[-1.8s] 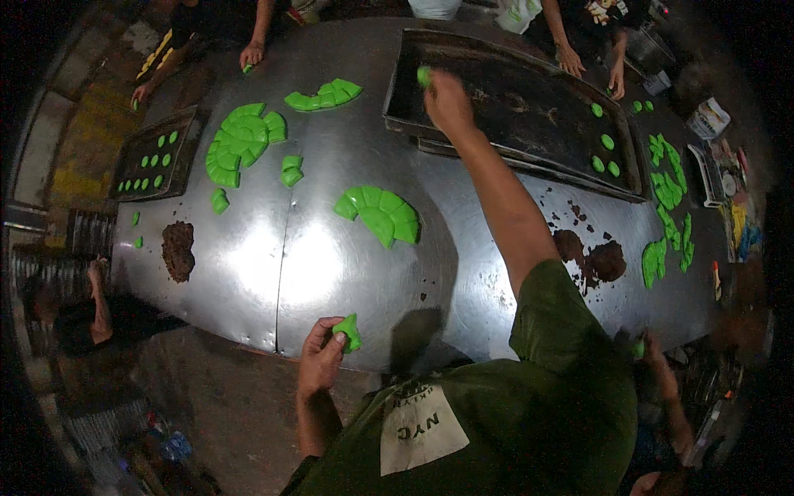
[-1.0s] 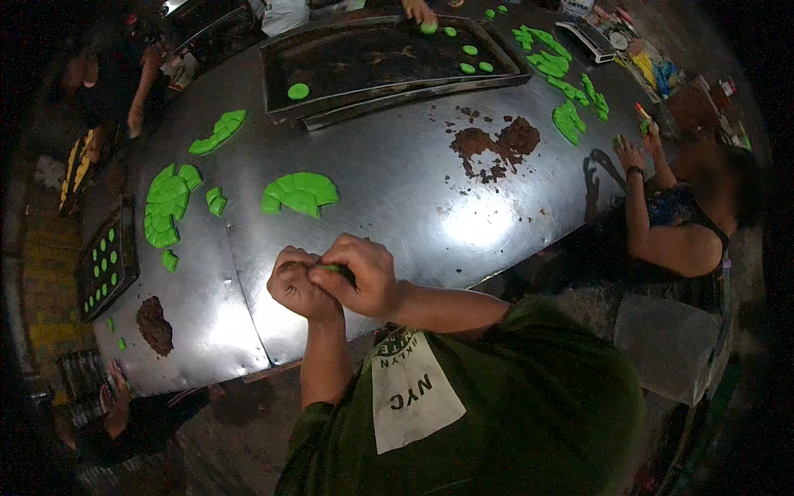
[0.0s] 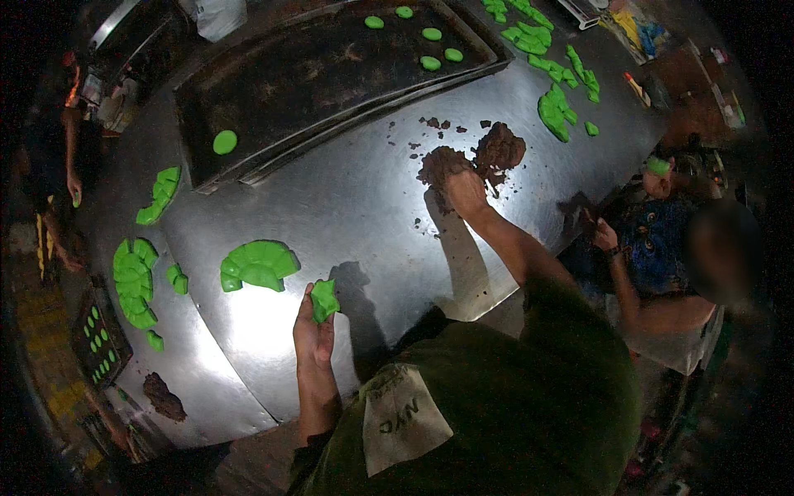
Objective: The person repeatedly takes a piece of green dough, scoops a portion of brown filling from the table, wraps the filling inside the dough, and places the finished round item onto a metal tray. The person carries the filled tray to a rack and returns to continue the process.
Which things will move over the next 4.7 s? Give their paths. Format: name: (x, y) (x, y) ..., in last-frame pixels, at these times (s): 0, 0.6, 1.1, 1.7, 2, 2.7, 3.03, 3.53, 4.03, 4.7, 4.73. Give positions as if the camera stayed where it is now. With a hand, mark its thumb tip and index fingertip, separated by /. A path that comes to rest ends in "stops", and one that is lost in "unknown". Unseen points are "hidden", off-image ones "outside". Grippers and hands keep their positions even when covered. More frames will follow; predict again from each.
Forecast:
green dough piece: (324, 300) (324, 337) (324, 332) (328, 297) (317, 331) (343, 425) (332, 414) (331, 398) (393, 300) (401, 299) (402, 301)
portion of brown filling: hidden (337, 351) (327, 338) hidden hidden hidden hidden hidden hidden hidden hidden
left hand: (305, 296)/(314, 282) (295, 337)/(307, 313) (308, 342)/(300, 316) (319, 298)/(316, 273) (324, 354)/(288, 317) (315, 431)/(319, 413) (282, 424)/(305, 411) (265, 381)/(316, 365) (314, 347)/(331, 333) (216, 317)/(229, 305) (215, 310)/(228, 300)
right hand: (450, 182)/(449, 177) (354, 357)/(341, 351) (365, 317)/(345, 299) (348, 319)/(333, 313) (334, 348)/(325, 337) (361, 455)/(342, 458) (343, 430)/(335, 419) (340, 429)/(329, 420) (394, 301)/(394, 292) (396, 296)/(387, 273) (400, 299)/(392, 277)

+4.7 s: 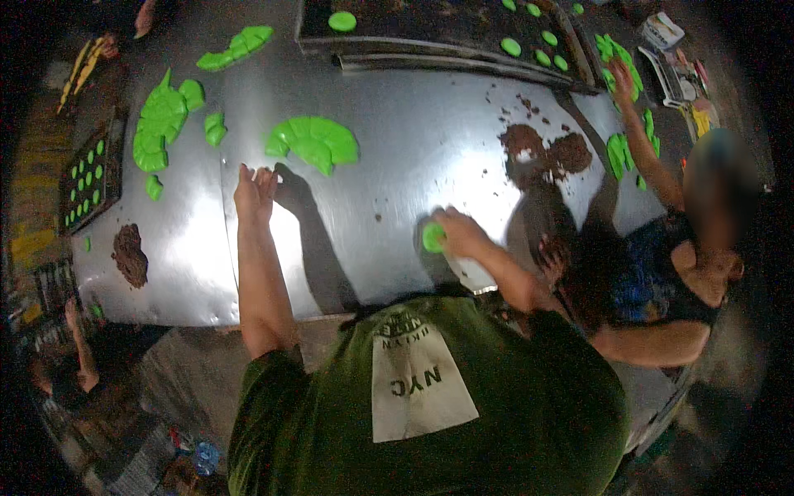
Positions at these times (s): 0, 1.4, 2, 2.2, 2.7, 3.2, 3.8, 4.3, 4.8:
green dough piece: (434, 237) (404, 20) stops
green dough piece: (275, 145) (337, 250) (370, 212) (354, 210) (368, 198) (394, 195) (400, 164) (409, 222) (418, 285)
portion of brown filling: hidden hidden hidden hidden (465, 179) (438, 173) (394, 165) hidden hidden
left hand: (242, 167)/(258, 167) (269, 246)/(303, 248) (364, 194)/(371, 188) (349, 192)/(356, 187) (343, 183)/(369, 175) (385, 194)/(393, 168) (380, 153)/(396, 138) (404, 241)/(396, 187) (386, 293)/(379, 243)
right hand: (435, 234)/(435, 211) (310, 286)/(331, 270) (483, 182)/(480, 157) (510, 158)/(512, 146) (474, 184)/(469, 176) (423, 235)/(410, 197) (417, 199)/(412, 180) (421, 247)/(434, 210) (440, 299)/(447, 274)

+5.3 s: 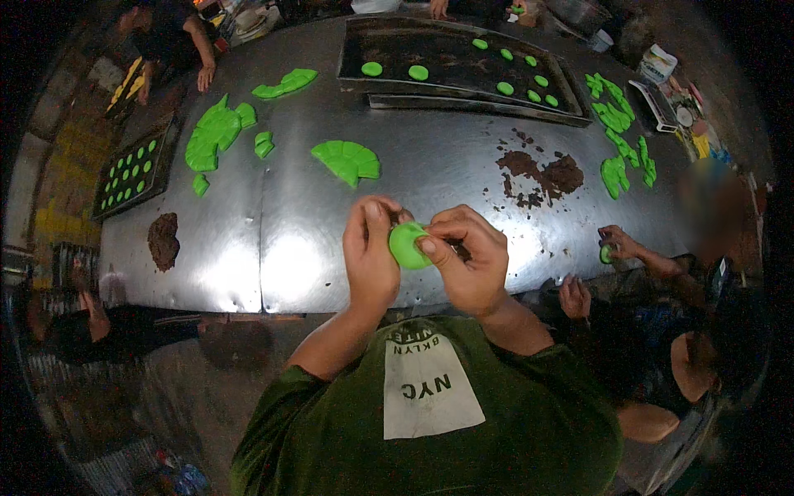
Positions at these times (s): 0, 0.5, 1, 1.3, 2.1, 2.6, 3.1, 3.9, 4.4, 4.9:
green dough piece: (411, 244) (407, 235) (432, 238) (428, 250) (389, 122) (375, 49) stops
green dough piece: (320, 151) (320, 151) (320, 151) (320, 151) (325, 156) (261, 183) (325, 186) (382, 208) (389, 199) (407, 199)
portion of brown filling: hidden hidden hidden hidden hidden hidden hidden hidden (480, 182) (413, 202)
left hand: (371, 204)/(394, 205) (391, 192)/(427, 215) (379, 238)/(389, 247) (332, 231)/(340, 235) (328, 163)/(314, 163) (261, 196)/(261, 192) (293, 187)/(320, 199) (363, 206)/(375, 205) (365, 189)/(387, 191) (397, 191)/(407, 185)
right hand: (420, 253)/(422, 229) (413, 244)/(409, 214) (433, 232)/(435, 229) (402, 208)/(406, 192) (395, 125)/(389, 113) (355, 131)/(350, 117) (315, 191)/(330, 188) (516, 178)/(516, 167) (492, 179)/(485, 176) (431, 203)/(430, 190)

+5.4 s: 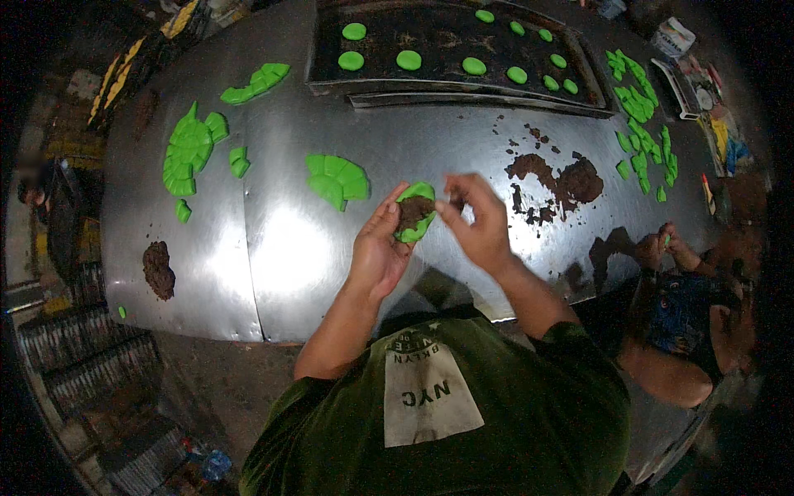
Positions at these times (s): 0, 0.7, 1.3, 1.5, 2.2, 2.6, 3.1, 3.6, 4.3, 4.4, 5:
green dough piece: (414, 212) (404, 263) (400, 292) (396, 320) (382, 327) (426, 284) (437, 281) (445, 279) (405, 29) stops
green dough piece: (318, 184) (318, 184) (318, 184) (318, 184) (318, 184) (318, 184) (318, 184) (316, 189) (293, 241) (284, 257) (288, 338)
left hand: (392, 204)/(406, 186) (383, 283)/(391, 237) (356, 325)/(353, 283) (366, 321)/(376, 306) (346, 281)/(391, 292) (402, 268)/(425, 277) (318, 281)/(331, 275) (299, 182)/(311, 188) (292, 243)/(290, 243) (287, 260)/(286, 256) (243, 314)/(286, 310)
right hand: (435, 212)/(436, 198) (408, 292)/(418, 255) (412, 326)/(413, 301) (404, 373)/(394, 359) (383, 366)/(376, 344) (430, 299)/(428, 290) (407, 236)/(414, 211) (449, 283)/(447, 261) (388, 81)/(383, 73) (360, 158)/(351, 142) (293, 342)/(303, 328)

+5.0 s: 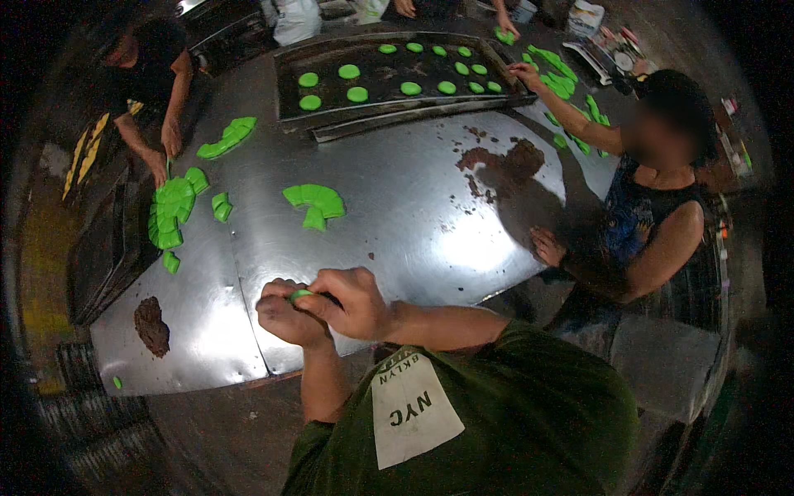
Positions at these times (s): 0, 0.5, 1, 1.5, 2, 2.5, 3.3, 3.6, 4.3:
green dough piece: (300, 295) (365, 239) (344, 241) (348, 271) (372, 227) (371, 194) (378, 248) (397, 230) (390, 287)
portion of brown filling: hidden hidden hidden (471, 184) (376, 237) (372, 197) hidden hidden hidden
left hand: (252, 296)/(292, 293) (350, 242)/(357, 239) (329, 245)/(336, 243) (325, 267)/(344, 265) (354, 227)/(373, 220) (360, 199)/(363, 188) (378, 262)/(353, 228) (395, 282)/(368, 232) (345, 259)/(370, 259)
right hand: (305, 306)/(313, 293) (406, 257)/(385, 244) (471, 181)/(473, 180) (471, 196)/(469, 194) (387, 235)/(379, 227) (401, 184)/(393, 178) (393, 262)/(392, 236) (402, 251)/(407, 232) (397, 300)/(390, 277)

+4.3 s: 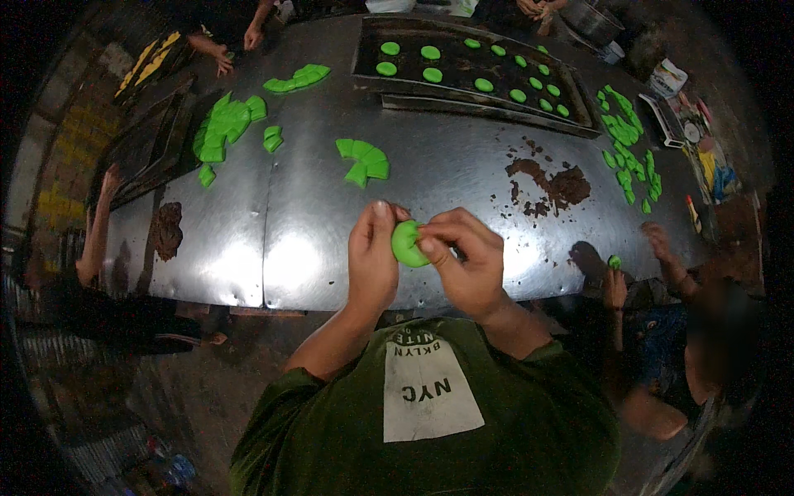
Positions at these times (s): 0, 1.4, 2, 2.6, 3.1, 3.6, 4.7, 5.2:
green dough piece: (412, 243) (430, 265) (444, 178) (471, 58) stops
green dough piece: (357, 175) (357, 175) (354, 181) (365, 209) (370, 233) (387, 221) (410, 198) (429, 188)
portion of brown filling: hidden hidden hidden hidden hidden hidden (419, 205) (436, 188)
left hand: (380, 202)/(403, 212) (345, 236)/(342, 231) (366, 178)/(352, 182) (361, 201)/(358, 195) (332, 186)/(357, 196) (388, 210)/(396, 212) (409, 190)/(418, 185) (425, 176)/(436, 174)
right hand: (416, 255)/(416, 230) (405, 233)/(411, 209) (448, 182)/(439, 169) (381, 189)/(378, 166) (368, 207)/(376, 208) (480, 209)/(479, 186) (426, 214)/(428, 201) (448, 176)/(444, 169)

